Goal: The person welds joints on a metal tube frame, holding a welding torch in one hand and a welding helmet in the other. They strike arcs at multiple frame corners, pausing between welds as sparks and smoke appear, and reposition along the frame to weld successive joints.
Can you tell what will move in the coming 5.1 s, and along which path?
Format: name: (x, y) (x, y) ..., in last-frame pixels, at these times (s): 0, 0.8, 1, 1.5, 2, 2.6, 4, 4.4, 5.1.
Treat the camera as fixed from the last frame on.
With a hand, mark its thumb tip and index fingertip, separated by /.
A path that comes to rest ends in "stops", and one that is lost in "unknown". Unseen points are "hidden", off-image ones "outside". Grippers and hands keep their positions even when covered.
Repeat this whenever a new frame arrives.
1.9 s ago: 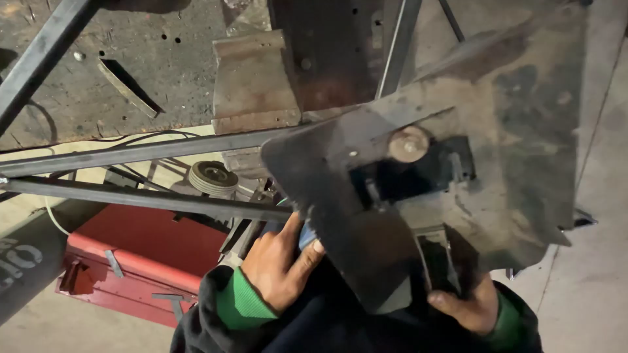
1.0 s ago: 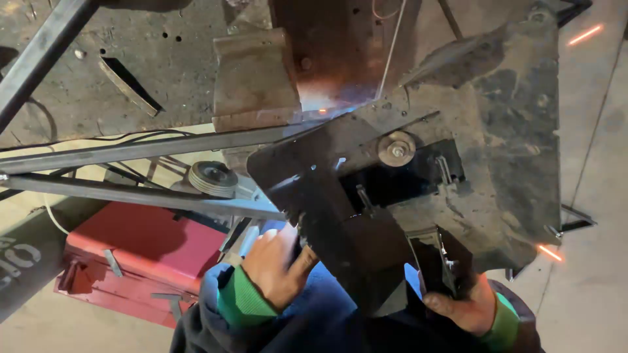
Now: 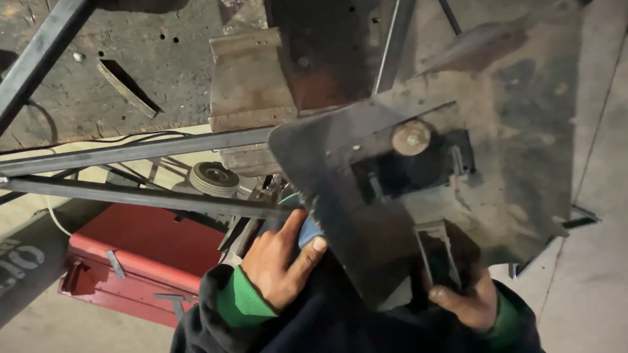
dark handheld welding shield: (432, 167) (420, 174) (438, 173) (539, 150) (409, 176) (414, 176) (412, 172) (500, 172) (430, 169)
blue-handled welding torch: (309, 230) (300, 241) (309, 233) (315, 228) (295, 251) (297, 250) (300, 243) (307, 227) (306, 233)
left hand: (319, 245)/(300, 211) (314, 249)/(297, 213) (317, 246)/(301, 212) (318, 244)/(303, 215) (312, 255)/(315, 242) (309, 249)/(301, 242) (318, 252)/(318, 231) (313, 239)/(314, 220) (319, 242)/(304, 207)
right hand: (440, 286)/(436, 255) (424, 298)/(428, 270) (477, 272)/(442, 244) (510, 278)/(489, 242) (429, 292)/(430, 239) (428, 295)/(430, 253) (431, 290)/(435, 241) (462, 292)/(457, 264) (436, 290)/(434, 251)

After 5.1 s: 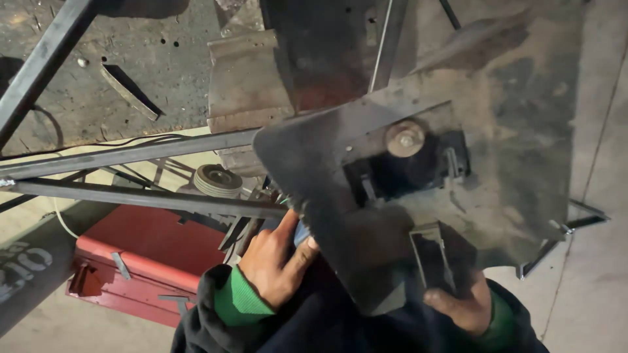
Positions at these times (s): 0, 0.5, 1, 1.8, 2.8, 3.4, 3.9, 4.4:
dark handheld welding shield: (425, 167) (411, 172) (430, 169) (443, 159) outside outside (567, 126) (554, 101)
blue-handled welding torch: (300, 233) (293, 242) (304, 231) (307, 226) (351, 289) (352, 287) (337, 282) (295, 263)
left hand: (313, 242)/(298, 207) (314, 250)/(301, 225) (309, 245)/(294, 213) (312, 241)/(296, 208) (355, 310)/(346, 260) (355, 308)/(349, 259) (343, 301)/(327, 256) (298, 278)/(288, 240)
right hand: (432, 289)/(430, 250) (423, 296)/(420, 282) (452, 278)/(438, 271) (441, 278)/(431, 263) outside outside (561, 245)/(557, 216) (553, 241)/(558, 200)

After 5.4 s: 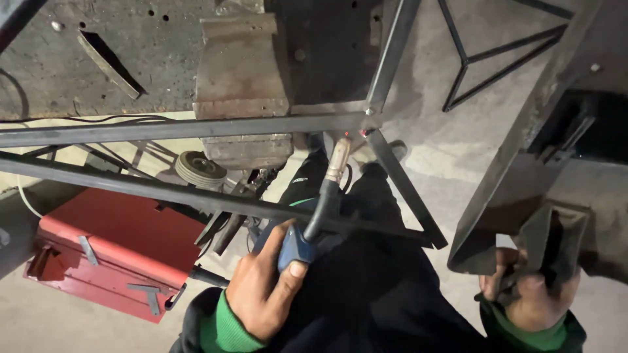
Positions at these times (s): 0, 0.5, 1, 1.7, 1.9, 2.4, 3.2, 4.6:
dark handheld welding shield: (564, 157) (561, 150) (562, 161) (560, 166) (531, 161) (424, 172) (556, 171) (474, 180)
blue-handled welding torch: (295, 248) (299, 241) (304, 237) (308, 233) (304, 230) (296, 234) (299, 232) (295, 229)
left hand: (303, 261)/(295, 220) (303, 254)/(297, 217) (308, 255)/(286, 223) (311, 249)/(292, 218) (311, 247)/(290, 217) (313, 246)/(301, 215) (304, 246)/(292, 219) (302, 243)/(291, 221)
right hand: (534, 277)/(528, 240) (518, 279)/(503, 257) (527, 284)/(500, 253) (527, 281)/(509, 235) (488, 289)/(464, 268) (420, 294)/(418, 260) (516, 291)/(488, 264) (490, 279)/(440, 259)

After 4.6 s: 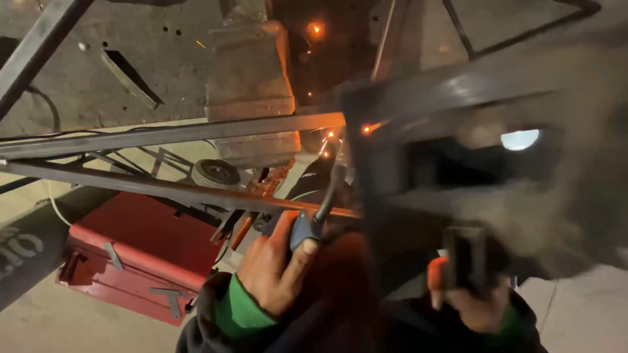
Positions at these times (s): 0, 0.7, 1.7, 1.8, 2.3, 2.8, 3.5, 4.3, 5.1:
dark handheld welding shield: (481, 172) (435, 155) (548, 147) (551, 149) (425, 162) (417, 167) (561, 150) (427, 168) (497, 162)
blue-handled welding torch: (305, 229) (312, 229) (314, 229) (313, 229) (301, 238) (295, 242) (303, 226) (298, 234) (298, 226)
right hand: (503, 269)/(451, 252) (441, 271)/(453, 218) (506, 278)/(493, 253) (507, 277)/(491, 253) (427, 288)/(425, 251) (423, 292)/(421, 268) (523, 278)/(502, 246) (426, 291)/(426, 271) (460, 284)/(460, 267)

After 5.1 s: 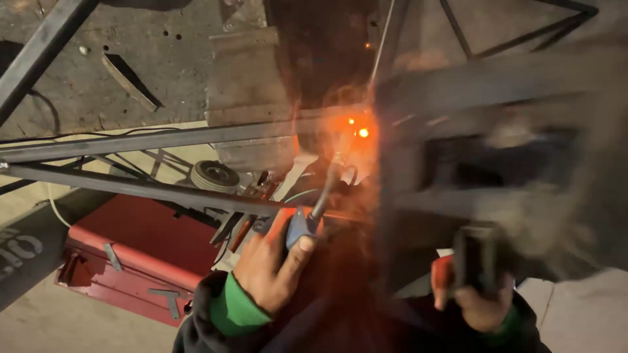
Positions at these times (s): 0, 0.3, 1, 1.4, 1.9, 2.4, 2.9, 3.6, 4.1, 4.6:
dark handheld welding shield: (502, 167) (566, 152) (535, 142) (425, 160) (416, 165) (416, 166) (566, 154) (421, 161) (445, 167) (552, 153)
blue-handled welding torch: (301, 227) (306, 225) (314, 226) (303, 230) (299, 237) (297, 236) (308, 228) (302, 233) (303, 228) (309, 227)
left hand: (309, 239)/(307, 216) (312, 236)/(306, 211) (319, 241)/(305, 215) (319, 238)/(297, 215) (314, 243)/(301, 233) (312, 243)/(302, 222) (315, 240)/(303, 218) (317, 239)/(298, 220) (311, 239)/(301, 214) (316, 240)/(302, 215)
right hand: (463, 289)/(463, 271) (522, 272)/(490, 260) (489, 268)/(474, 249) (436, 281)/(438, 225) (430, 282)/(435, 233) (432, 286)/(435, 237) (542, 267)/(513, 225) (427, 291)/(423, 283) (453, 284)/(453, 263) (511, 273)/(492, 236)

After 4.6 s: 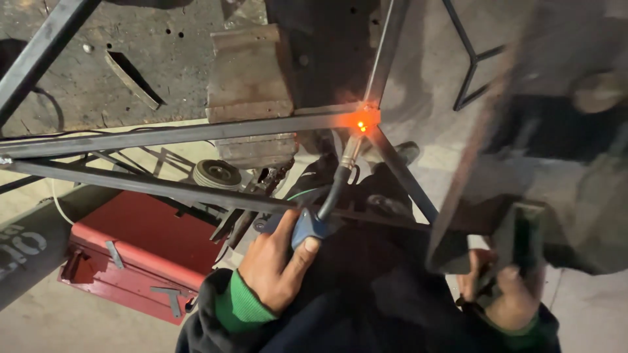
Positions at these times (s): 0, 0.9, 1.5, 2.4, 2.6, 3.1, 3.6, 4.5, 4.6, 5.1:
dark handheld welding shield: (554, 147) (414, 164) (412, 165) (486, 156) (420, 162) (402, 170) (565, 174) (397, 166) (396, 166) (393, 170)
blue-handled welding torch: (308, 227) (296, 239) (293, 242) (308, 227) (299, 230) (290, 248) (300, 230) (293, 241) (293, 243) hidden
left hand: (315, 240)/(301, 216) (313, 250)/(305, 227) (310, 251)/(317, 227) (314, 239)/(301, 220) (313, 238)/(299, 214) (305, 249)/(302, 230) (306, 242)/(297, 220) (312, 240)/(309, 224) (309, 244)/(306, 223) (306, 247)/(301, 232)
right hand: (514, 270)/(495, 234) (428, 289)/(429, 242) (427, 289)/(427, 241) (471, 274)/(453, 255) (436, 283)/(434, 238) (426, 295)/(418, 268) (523, 273)/(485, 247) (429, 283)/(429, 230) (427, 287)/(428, 234) (425, 286)/(427, 235)

